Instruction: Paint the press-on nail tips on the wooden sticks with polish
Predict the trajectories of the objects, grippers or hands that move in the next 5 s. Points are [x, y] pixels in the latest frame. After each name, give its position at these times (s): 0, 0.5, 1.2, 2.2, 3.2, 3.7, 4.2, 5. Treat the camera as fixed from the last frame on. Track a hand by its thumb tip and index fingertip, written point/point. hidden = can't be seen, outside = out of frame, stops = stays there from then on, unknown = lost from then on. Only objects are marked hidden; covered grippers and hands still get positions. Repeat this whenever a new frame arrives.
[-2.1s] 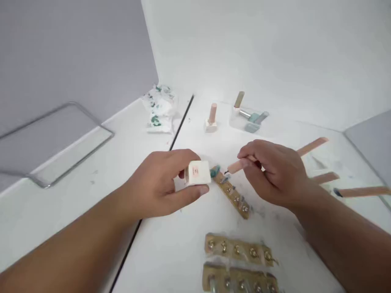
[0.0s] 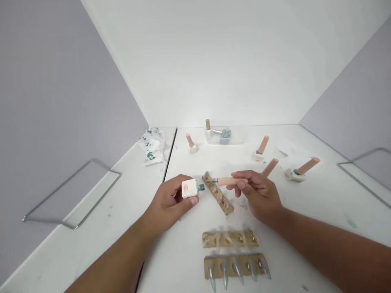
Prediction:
left hand: [198, 196]/[195, 191] [199, 196]/[196, 192] [197, 195]/[195, 191] [190, 193]/[189, 188] stops
right hand: [238, 181]/[229, 178] [235, 184]/[228, 180] [241, 182]/[234, 182] [240, 181]/[238, 186] [239, 184]/[237, 189] [238, 177]/[237, 183] [235, 180]/[234, 187] [232, 187]/[230, 192]

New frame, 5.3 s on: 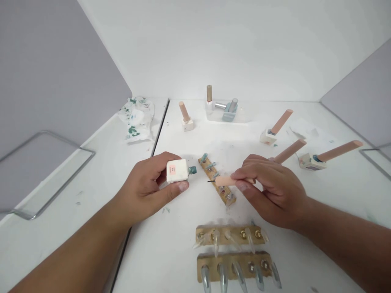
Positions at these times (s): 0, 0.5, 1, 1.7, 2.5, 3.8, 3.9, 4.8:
white square nail polish bottle: [178, 170] [177, 170] [176, 170] [175, 170] [186, 180] [183, 175] [182, 175] [179, 174]
polish brush with long peach cap: [230, 181] [241, 168] [240, 171] [246, 165] [240, 177] [238, 172] [239, 171] [241, 177]
left hand: [184, 180]/[182, 175] [182, 181]/[181, 173] [182, 181]/[181, 173] [180, 180]/[180, 172] [193, 191]/[191, 184] [188, 186]/[185, 178] [187, 186]/[184, 178] [184, 184]/[182, 177]
right hand: [240, 180]/[237, 189] [250, 164]/[246, 170] [248, 166]/[245, 173] [255, 162]/[253, 168] [251, 181]/[244, 175] [246, 169]/[240, 172] [247, 167]/[242, 171] [251, 176]/[246, 184]

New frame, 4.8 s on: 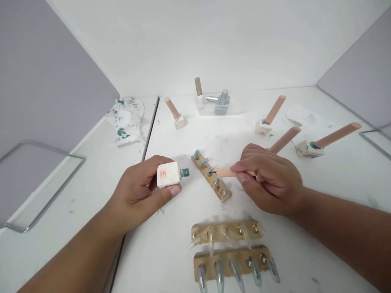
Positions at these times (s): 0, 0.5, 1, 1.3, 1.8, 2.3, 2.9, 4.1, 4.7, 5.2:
white square nail polish bottle: [169, 174] [168, 175] [167, 174] [168, 174] [165, 172] [165, 172] [180, 183] [180, 185] [176, 183] [176, 182]
polish brush with long peach cap: [232, 173] [230, 172] [230, 172] [234, 170] [236, 166] [237, 166] [235, 177] [236, 178] [241, 177] [241, 173]
left hand: [174, 184]/[173, 177] [175, 183]/[174, 177] [175, 181]/[173, 176] [175, 181]/[172, 176] [172, 181]/[172, 173] [172, 182]/[172, 173] [186, 194]/[186, 185] [185, 196]/[184, 189] [184, 191]/[182, 185] [181, 191]/[181, 184]
right hand: [243, 171]/[237, 179] [240, 170]/[234, 176] [241, 171]/[235, 178] [245, 171]/[240, 178] [245, 165]/[241, 172] [246, 169]/[241, 175] [246, 176]/[238, 175] [247, 175]/[241, 186] [252, 178]/[243, 189] [251, 174]/[243, 182]

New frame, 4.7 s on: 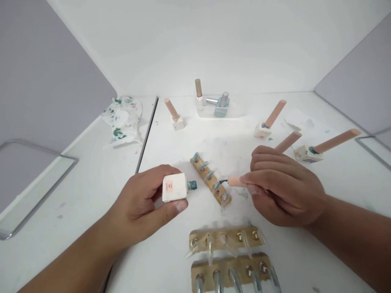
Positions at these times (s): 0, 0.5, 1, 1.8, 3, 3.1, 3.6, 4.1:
polish brush with long peach cap: [243, 181] [243, 178] [238, 191] [243, 176] [240, 180] [239, 183] [238, 196] [238, 179]
right hand: [254, 183]/[246, 195] [253, 178]/[246, 187] [251, 196]/[243, 205] [256, 178]/[247, 188] [253, 179]/[247, 190] [252, 184]/[245, 196] [253, 198]/[238, 208] [252, 178]/[240, 172]

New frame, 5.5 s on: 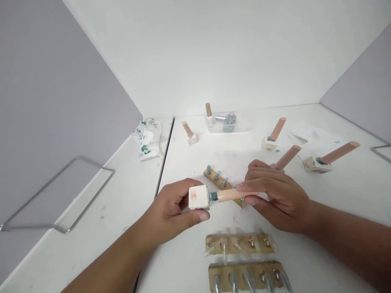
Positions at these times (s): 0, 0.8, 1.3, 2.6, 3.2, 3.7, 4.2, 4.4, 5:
white square nail polish bottle: [199, 197] [201, 188] [236, 191] [225, 195] [210, 185] stops
polish brush with long peach cap: [235, 195] [238, 186] [273, 188] [256, 190] [259, 188] [260, 193] [260, 200] [260, 193] [263, 191]
left hand: [208, 215]/[205, 203] [211, 203]/[206, 192] [263, 209]/[246, 201] [232, 210]/[227, 203] [216, 196]/[208, 193] [219, 199]/[211, 193] [218, 197]/[209, 192] stops
right hand: [248, 196]/[239, 193] [245, 184]/[246, 192] [287, 175]/[284, 205] [263, 188]/[273, 202] [269, 189]/[268, 191] [271, 194]/[273, 197] [269, 198]/[271, 201] [271, 195]/[273, 198] [272, 191]/[273, 194]

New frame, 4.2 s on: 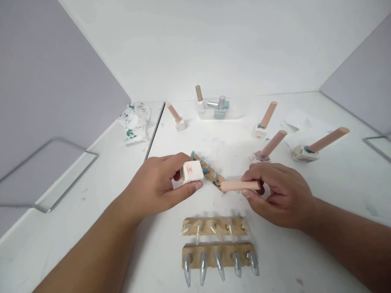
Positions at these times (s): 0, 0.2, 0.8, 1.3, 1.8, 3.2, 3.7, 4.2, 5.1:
polish brush with long peach cap: [239, 186] [240, 179] [243, 177] [240, 172] [242, 167] [242, 171] [251, 171] [247, 175] [240, 174]
left hand: [198, 182]/[190, 177] [198, 182]/[190, 176] [197, 182]/[189, 177] [197, 182]/[189, 177] [195, 180]/[190, 175] [195, 180]/[190, 174] [196, 181]/[193, 174] [204, 187]/[204, 179] [196, 180]/[191, 179]
right hand: [248, 184]/[249, 187] [251, 181]/[252, 183] [252, 177]/[252, 180] [250, 173]/[250, 176] [251, 169]/[251, 173] [255, 171]/[254, 175] [262, 173]/[260, 172] [256, 176]/[252, 175] [249, 174]/[250, 177]

